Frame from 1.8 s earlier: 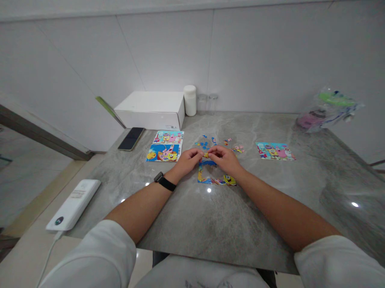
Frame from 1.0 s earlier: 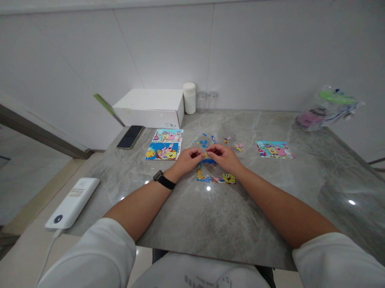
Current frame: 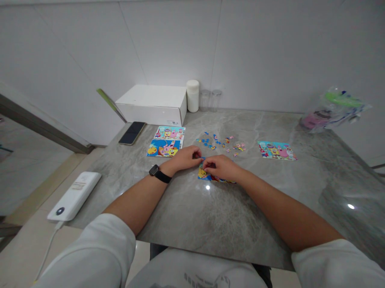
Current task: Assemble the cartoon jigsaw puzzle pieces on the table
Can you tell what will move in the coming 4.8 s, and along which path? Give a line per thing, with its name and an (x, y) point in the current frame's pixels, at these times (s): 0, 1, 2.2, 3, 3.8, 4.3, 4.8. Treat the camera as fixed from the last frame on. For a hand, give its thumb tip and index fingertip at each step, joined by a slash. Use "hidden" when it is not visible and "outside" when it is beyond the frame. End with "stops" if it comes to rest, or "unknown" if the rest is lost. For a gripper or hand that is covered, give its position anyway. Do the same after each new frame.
left hand: (201, 160)/(200, 158) (201, 160)/(200, 159) (200, 166)/(202, 159) (199, 147)/(193, 154) (194, 142)/(197, 143) (192, 143)/(197, 136) (194, 145)/(199, 138)
right hand: (206, 170)/(203, 171) (206, 170)/(204, 171) (212, 155)/(210, 157) (243, 128)/(240, 128) (245, 150)/(243, 147) (249, 151)/(243, 147) (245, 152)/(238, 150)

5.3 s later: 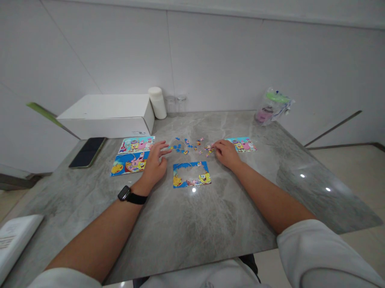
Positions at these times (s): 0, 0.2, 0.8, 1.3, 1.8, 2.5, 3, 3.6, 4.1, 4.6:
reddish multicolored jigsaw piece: (200, 140) (200, 140) (200, 140) (200, 140) (200, 140) (200, 140) (200, 143) (210, 129) (209, 158) (205, 167)
left hand: (164, 159)/(169, 148) (166, 159)/(170, 148) (167, 159)/(172, 150) (166, 159)/(171, 151) (168, 159)/(172, 152) (172, 159)/(175, 152) (172, 159)/(175, 152) (171, 159)/(175, 154) (178, 164)/(182, 161) (202, 201)/(211, 191)
right hand: (216, 150)/(210, 149) (212, 152)/(208, 149) (214, 153)/(208, 150) (212, 153)/(209, 151) (212, 153)/(209, 148) (207, 147)/(205, 145) (200, 145)/(201, 144) (208, 129)/(211, 130) (210, 159)/(211, 159) (207, 167)/(206, 168)

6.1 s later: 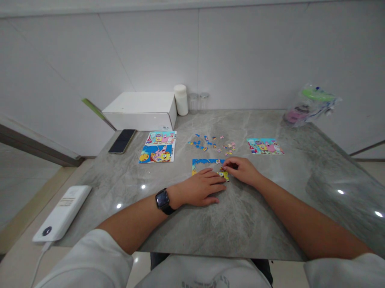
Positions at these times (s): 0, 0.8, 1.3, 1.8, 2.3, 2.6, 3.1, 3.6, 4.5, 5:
left hand: (220, 203)/(227, 192) (220, 203)/(227, 193) (220, 199)/(226, 192) (214, 172)/(214, 174) (215, 174)/(215, 173) (215, 174)/(216, 173) (220, 197)/(226, 191) stops
right hand: (224, 168)/(223, 169) (225, 169)/(223, 170) (225, 164)/(225, 165) (218, 173)/(219, 174) (216, 175)/(213, 169) (224, 166)/(223, 165) (224, 168)/(223, 169) (223, 168)/(223, 170) (223, 168)/(222, 169) (228, 165)/(226, 166)

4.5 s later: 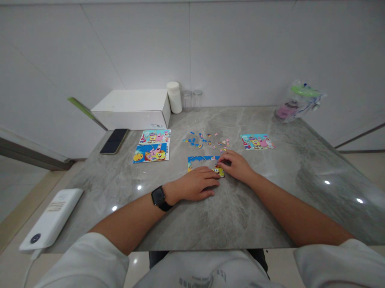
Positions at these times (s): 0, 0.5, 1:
left hand: (215, 195)/(221, 188) (215, 192)/(219, 188) (190, 180)/(191, 163)
right hand: (219, 164)/(218, 165) (223, 161)/(221, 163) (223, 177)/(219, 165)

